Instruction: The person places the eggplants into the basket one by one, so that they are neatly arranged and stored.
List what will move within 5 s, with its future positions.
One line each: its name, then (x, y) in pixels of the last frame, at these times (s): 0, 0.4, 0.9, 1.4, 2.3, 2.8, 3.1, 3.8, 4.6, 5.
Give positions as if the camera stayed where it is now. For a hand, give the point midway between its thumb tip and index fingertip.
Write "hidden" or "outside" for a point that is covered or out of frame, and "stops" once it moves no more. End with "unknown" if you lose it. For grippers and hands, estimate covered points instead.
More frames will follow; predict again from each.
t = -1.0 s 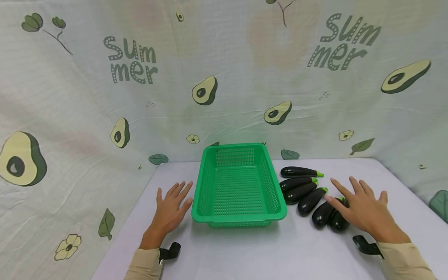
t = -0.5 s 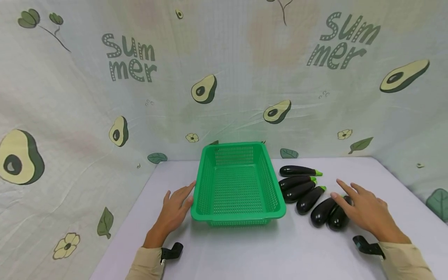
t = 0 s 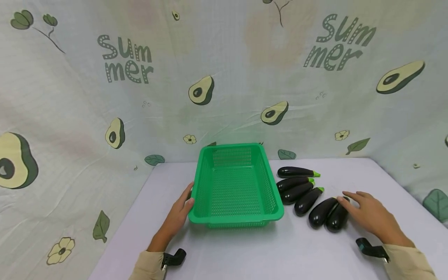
dark purple eggplant: (338, 217) (338, 217) (338, 217) (336, 216) (340, 211) (343, 203) (344, 201) (340, 195) (316, 179) (310, 177)
right hand: (349, 198) (347, 200) (347, 201) (341, 200) (347, 196) (353, 192) (355, 190) (349, 185) (324, 171) (317, 168)

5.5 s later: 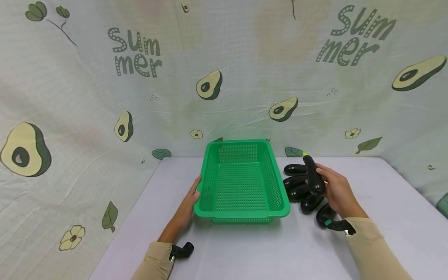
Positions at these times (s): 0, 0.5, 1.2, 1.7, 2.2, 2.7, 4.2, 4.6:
dark purple eggplant: (314, 175) (307, 172) (296, 167) (290, 163) (285, 163) (279, 164) (255, 161) (248, 158)
right hand: (321, 166) (314, 164) (303, 161) (296, 158) (291, 157) (284, 157) (257, 155) (249, 155)

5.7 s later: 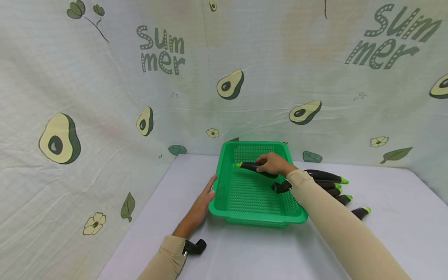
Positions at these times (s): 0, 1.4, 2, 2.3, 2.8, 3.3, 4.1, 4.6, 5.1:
right hand: (259, 167) (254, 166) (258, 156) (264, 153) (275, 150) (288, 151) (301, 162) (307, 169) (324, 176)

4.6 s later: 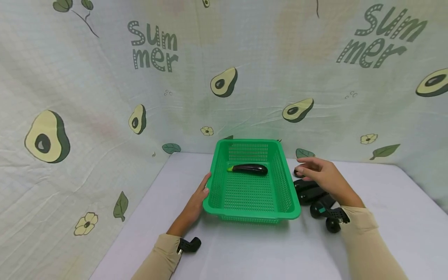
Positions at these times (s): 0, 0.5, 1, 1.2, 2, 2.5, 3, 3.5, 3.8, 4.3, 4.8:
right hand: (300, 166) (316, 173) (328, 183) (331, 185) (344, 192) (349, 200) (347, 211) (348, 217) (347, 218) (344, 220) (344, 221)

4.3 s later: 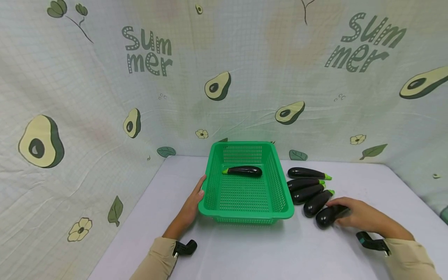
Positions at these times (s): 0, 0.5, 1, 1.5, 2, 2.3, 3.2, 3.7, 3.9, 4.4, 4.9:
right hand: (336, 218) (336, 219) (342, 209) (350, 205) (347, 216) (342, 218) (345, 204) (339, 208) (339, 208) (338, 206) (338, 204)

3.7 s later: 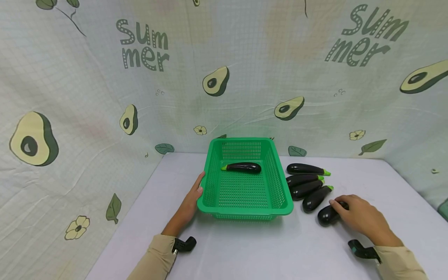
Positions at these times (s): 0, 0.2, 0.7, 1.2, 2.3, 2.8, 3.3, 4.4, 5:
dark purple eggplant: (333, 212) (335, 213) (336, 212) (337, 211) (339, 202) (329, 190) (311, 181) (292, 171) (284, 166)
right hand: (338, 204) (338, 204) (338, 202) (338, 201) (341, 194) (331, 179) (315, 170) (298, 163) (291, 159)

